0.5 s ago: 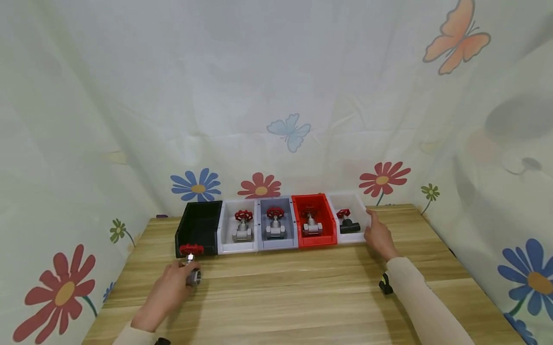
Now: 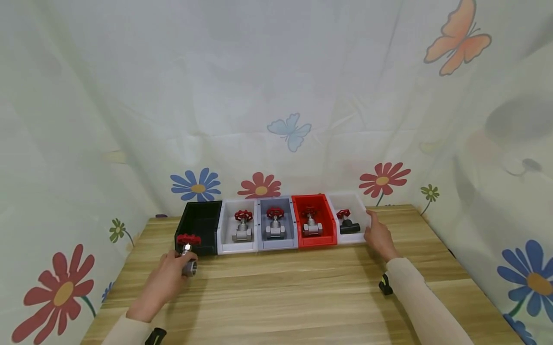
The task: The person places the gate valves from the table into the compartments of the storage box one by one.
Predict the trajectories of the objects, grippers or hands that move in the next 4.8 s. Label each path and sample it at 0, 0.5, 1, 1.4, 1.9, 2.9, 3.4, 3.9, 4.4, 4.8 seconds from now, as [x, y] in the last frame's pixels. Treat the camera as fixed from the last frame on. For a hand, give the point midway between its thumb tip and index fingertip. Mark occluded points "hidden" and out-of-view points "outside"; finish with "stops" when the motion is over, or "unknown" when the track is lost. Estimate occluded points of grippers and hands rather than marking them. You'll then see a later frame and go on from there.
silver gate valve with red handwheel: [188, 252] [187, 244] [187, 235] [190, 228] [193, 223] [197, 221] [201, 221] [203, 222] stops
left hand: [188, 267] [187, 258] [187, 249] [188, 241] [192, 236] [198, 231] [201, 232] stops

